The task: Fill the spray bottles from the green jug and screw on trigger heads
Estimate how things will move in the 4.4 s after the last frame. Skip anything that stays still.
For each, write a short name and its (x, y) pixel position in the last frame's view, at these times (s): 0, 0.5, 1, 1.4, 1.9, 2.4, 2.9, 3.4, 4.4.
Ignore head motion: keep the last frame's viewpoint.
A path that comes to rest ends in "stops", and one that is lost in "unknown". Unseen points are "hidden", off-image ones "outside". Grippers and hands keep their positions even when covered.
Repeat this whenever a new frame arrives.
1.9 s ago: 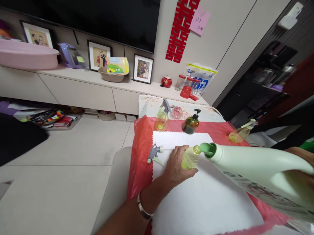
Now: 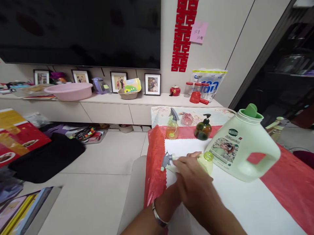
grey and green trigger head: (167, 161) (191, 149) (244, 122) (280, 131) (225, 151) (224, 154) (222, 155) (219, 158) (205, 154)

